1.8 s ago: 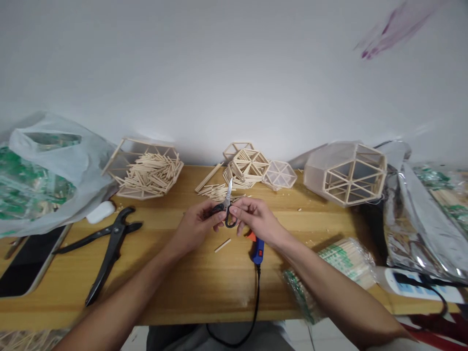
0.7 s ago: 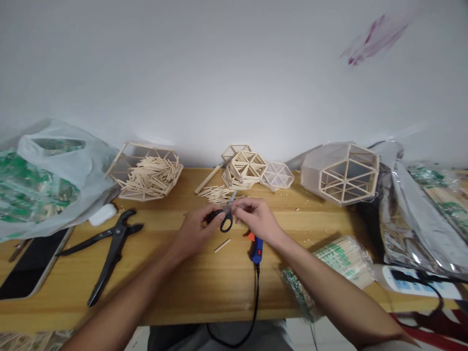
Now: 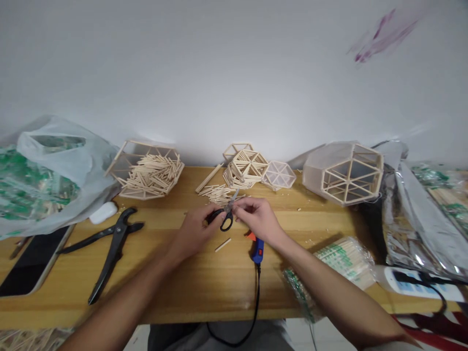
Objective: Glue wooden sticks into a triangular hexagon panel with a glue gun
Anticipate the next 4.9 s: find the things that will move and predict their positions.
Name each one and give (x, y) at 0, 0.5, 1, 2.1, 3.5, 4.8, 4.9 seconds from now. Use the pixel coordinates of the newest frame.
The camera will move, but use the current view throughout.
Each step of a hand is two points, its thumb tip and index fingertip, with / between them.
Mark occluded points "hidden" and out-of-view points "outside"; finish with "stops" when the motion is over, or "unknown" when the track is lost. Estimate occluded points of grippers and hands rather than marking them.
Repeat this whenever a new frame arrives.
small black-handled scissors: (228, 210) (195, 214) (163, 218) stops
blue hot glue gun: (257, 245) (257, 245) (257, 245) (252, 240) (201, 195) stops
short wooden stick: (222, 245) (222, 245) (222, 245) hidden (225, 215) (232, 205) (233, 204)
left hand: (224, 213)/(227, 215) (170, 216)/(173, 211) (188, 228)/(182, 239) (256, 261)/(244, 243) (214, 199)/(213, 208) (211, 197)/(209, 205) (211, 198)/(207, 207)
right hand: (229, 208)/(229, 211) (233, 199)/(236, 204) (266, 197)/(262, 195) (253, 243)/(263, 231) (229, 214)/(227, 220) (233, 207)/(232, 208) (236, 206)/(232, 206)

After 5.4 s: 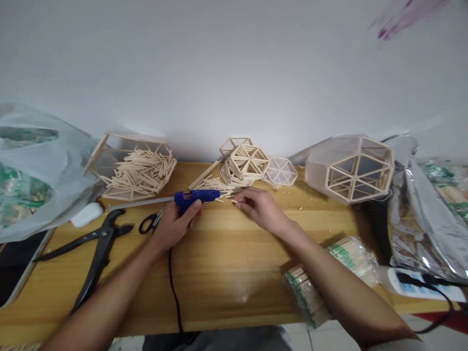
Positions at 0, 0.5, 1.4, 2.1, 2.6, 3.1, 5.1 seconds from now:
blue hot glue gun: (193, 200) (196, 200) (194, 199) (195, 199) (196, 200) (188, 204) (232, 199)
left hand: (200, 200)/(199, 214) (204, 201)/(198, 217) (201, 199)/(198, 214) (203, 200)/(201, 215) (205, 201)/(198, 217) (200, 210)/(199, 211) (17, 170)/outside
right hand: (238, 203)/(235, 204) (236, 200)/(234, 201) (236, 200)/(234, 202) (237, 199)/(232, 198) (235, 202)/(231, 196) (237, 206)/(234, 209) (227, 208)/(226, 207)

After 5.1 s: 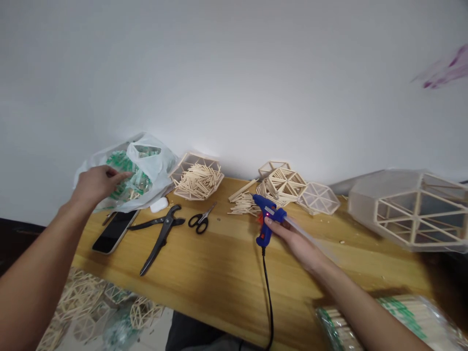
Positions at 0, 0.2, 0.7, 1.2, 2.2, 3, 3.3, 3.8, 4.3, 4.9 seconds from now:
blue hot glue gun: (268, 213) (280, 209) (286, 208) (284, 211) stops
left hand: (139, 168)/(116, 178) (129, 155)/(112, 164) (236, 200)/(237, 200) (234, 207)/(237, 205) stops
right hand: (264, 218)/(262, 219) (271, 215)/(271, 216) (274, 213)/(278, 222) (264, 219)/(278, 227) (270, 223)/(280, 229) (265, 222)/(276, 224) (262, 222)/(279, 228) stops

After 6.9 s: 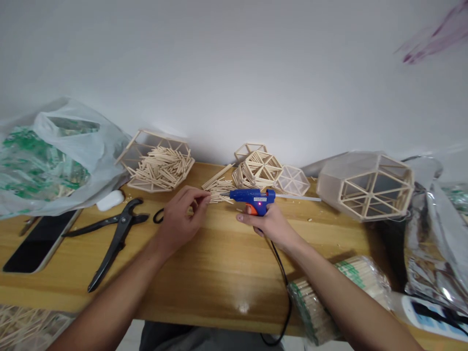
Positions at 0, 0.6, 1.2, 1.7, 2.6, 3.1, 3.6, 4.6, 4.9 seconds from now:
thin wooden toothpick: (214, 195) (215, 197) (198, 192) hidden hidden hidden hidden hidden hidden
clear and green plastic chopstick wrapper: hidden hidden hidden hidden (48, 177) (169, 182) (211, 188) (222, 193) (221, 190)
left hand: (207, 199)/(210, 198) (207, 200)/(211, 198) (190, 195)/(193, 200) (15, 162)/(9, 153) (57, 175)/(44, 178) (167, 183)/(149, 184) (209, 188)/(209, 186) (219, 199)/(224, 193) (220, 196)/(221, 192)
right hand: (233, 215)/(253, 218) (233, 217)/(249, 215) (236, 216)/(254, 217) (234, 214)/(246, 216) (235, 212)/(247, 218) (239, 208)/(249, 218) (241, 207)/(257, 215) (245, 208)/(257, 216) (243, 205)/(255, 213)

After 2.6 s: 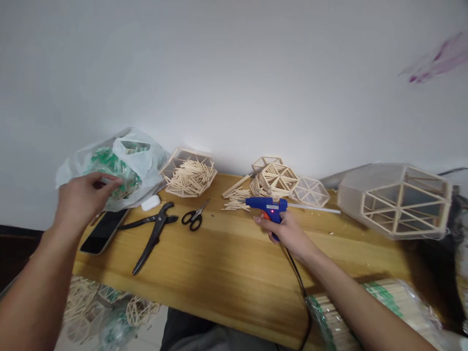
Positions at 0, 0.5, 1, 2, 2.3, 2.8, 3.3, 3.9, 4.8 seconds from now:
blue hot glue gun: (269, 207) (273, 207) (279, 206) (278, 207) (279, 205) (281, 205) (273, 208) stops
clear and green plastic chopstick wrapper: (117, 182) (200, 187) (231, 195) (241, 200) (240, 197) (240, 199) (241, 196) (242, 198) (232, 203)
left hand: (122, 181)/(115, 183) (199, 188)/(186, 188) (230, 194)/(230, 193) (238, 204)/(242, 200) (239, 202)/(240, 199) (243, 202)/(238, 202) (240, 198)/(236, 200) (242, 203)/(242, 199) (239, 206)/(240, 201)
right hand: (253, 217)/(263, 224) (256, 213)/(265, 224) (258, 213)/(273, 222) (261, 215)/(274, 222) (259, 211)/(272, 220) (261, 210)/(273, 218) (255, 211)/(262, 217) (255, 211)/(261, 217) (254, 216)/(265, 223)

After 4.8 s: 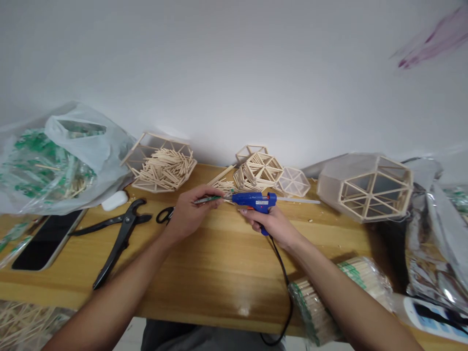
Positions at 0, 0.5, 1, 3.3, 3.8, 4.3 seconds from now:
clear and green plastic chopstick wrapper: (214, 198) (214, 197) (213, 199) (16, 235) (21, 234) (25, 232)
left hand: (222, 201)/(223, 195) (222, 199)/(219, 196) (221, 200)/(218, 199) (13, 244)/outside unknown

